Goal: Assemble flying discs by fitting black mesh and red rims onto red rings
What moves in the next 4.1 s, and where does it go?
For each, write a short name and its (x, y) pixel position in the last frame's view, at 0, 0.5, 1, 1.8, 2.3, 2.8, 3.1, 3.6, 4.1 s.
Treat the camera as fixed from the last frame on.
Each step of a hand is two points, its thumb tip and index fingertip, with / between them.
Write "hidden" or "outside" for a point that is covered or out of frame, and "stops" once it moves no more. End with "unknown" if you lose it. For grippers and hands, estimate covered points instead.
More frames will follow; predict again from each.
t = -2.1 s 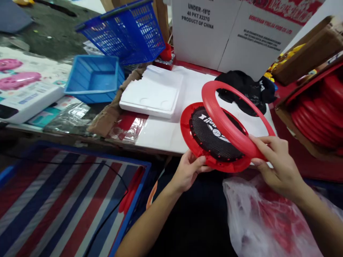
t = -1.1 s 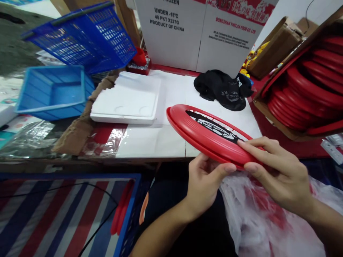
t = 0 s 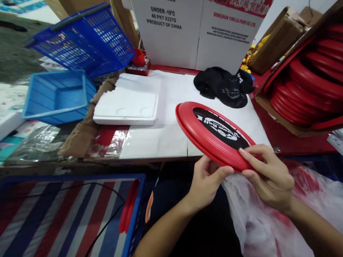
red plastic rim: (219, 134) (219, 134) (210, 130) (201, 145) (211, 136) (220, 142) (226, 142) (228, 144) (207, 146)
red ring with fitted black mesh: (217, 138) (218, 137) (210, 131) (201, 146) (211, 137) (219, 145) (225, 147) (227, 145) (207, 146)
left hand: (233, 167)/(230, 157) (237, 165)/(234, 155) (205, 150)/(208, 152) (190, 169)/(186, 168) (211, 170)/(209, 158) (230, 170)/(220, 154) (236, 174)/(226, 154) (239, 178)/(229, 161) (201, 167)/(200, 166)
right hand: (242, 170)/(241, 149) (246, 168)/(242, 147) (218, 166)/(208, 156) (231, 163)/(228, 158) (227, 179)/(224, 152) (264, 167)/(250, 149) (272, 170)/(259, 151) (271, 175)/(258, 155) (221, 188)/(213, 175)

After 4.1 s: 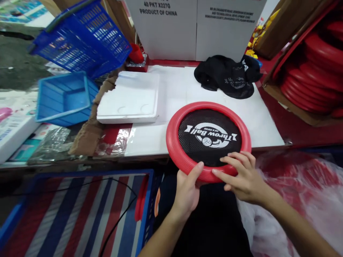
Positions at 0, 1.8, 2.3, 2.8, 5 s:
red plastic rim: (208, 141) (208, 159) (200, 169) (205, 167) (225, 155)
red ring with fitted black mesh: (208, 141) (209, 170) (201, 180) (206, 176) (226, 173)
left hand: (203, 162)/(202, 161) (158, 190)/(161, 167) (153, 192)/(161, 170) (189, 184)/(188, 165) (190, 182)/(176, 160)

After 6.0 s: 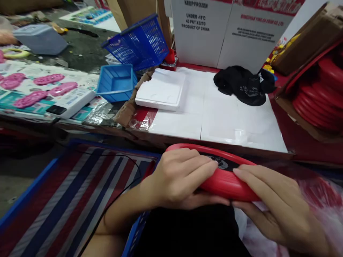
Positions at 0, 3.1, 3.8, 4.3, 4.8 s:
red plastic rim: (222, 170) (213, 101) (226, 140) (237, 175) (240, 176)
red ring with fitted black mesh: (222, 173) (212, 113) (224, 143) (235, 171) (237, 174)
left hand: (229, 203)/(219, 173) (144, 103)/(165, 102) unknown
right hand: (241, 205)/(238, 180) (265, 128)/(252, 109) unknown

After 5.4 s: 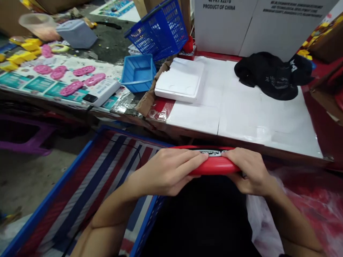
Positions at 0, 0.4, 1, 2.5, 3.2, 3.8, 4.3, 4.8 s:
red plastic rim: (212, 159) (183, 136) (167, 151) hidden hidden hidden hidden hidden
red ring with fitted black mesh: (212, 159) (184, 145) (167, 152) hidden hidden hidden hidden hidden
red ring with pegs: hidden hidden hidden hidden hidden hidden (243, 131) (232, 120)
black Throw Ball mesh: hidden hidden hidden (276, 82) (276, 82) (276, 82) (276, 82) (302, 64)
translucent plastic bag of red rings: (303, 211) (303, 211) (303, 211) (313, 232) (334, 232) (331, 235) (277, 150) (277, 150)
left hand: (193, 170)/(210, 155) (148, 151)/(146, 136) (143, 179)/(143, 166) unknown
right hand: (224, 167)/(218, 154) (207, 145)/(207, 130) (202, 152)/(193, 141) (259, 201)/(260, 203) (289, 220)/(293, 218) unknown

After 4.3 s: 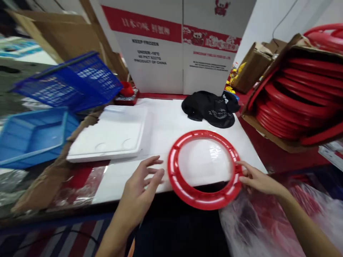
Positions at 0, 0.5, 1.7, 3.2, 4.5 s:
red ring with pegs: (204, 169) (186, 171) (193, 161) stops
black Throw Ball mesh: (219, 114) (231, 101) (212, 158) (201, 163) (196, 163)
left hand: (167, 171)/(168, 159) (171, 180)/(173, 170) (196, 144)/(200, 140) (175, 158)/(189, 152) (190, 139)/(190, 139)
right hand: (244, 175)/(236, 167) (232, 98)/(228, 101) (204, 135)/(205, 135) (217, 145)/(208, 144) (193, 133)/(196, 137)

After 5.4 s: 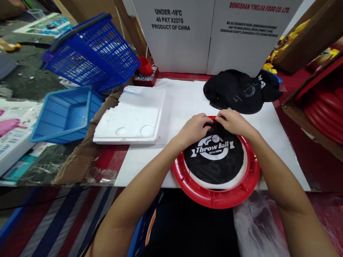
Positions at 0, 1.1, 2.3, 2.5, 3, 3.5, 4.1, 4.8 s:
left hand: (209, 126)/(215, 126) (206, 129)/(214, 125) (203, 126)/(211, 123) (202, 127)/(211, 122) (212, 169)/(213, 171) (215, 169)/(216, 169) (209, 183)/(213, 185) (209, 183)/(215, 182)
right hand: (217, 118)/(218, 123) (217, 119)/(219, 123) (219, 118)/(217, 119) (219, 120)/(218, 120) (217, 177)/(216, 168) (220, 168)/(213, 164) (222, 181)/(212, 185) (227, 181)/(218, 184)

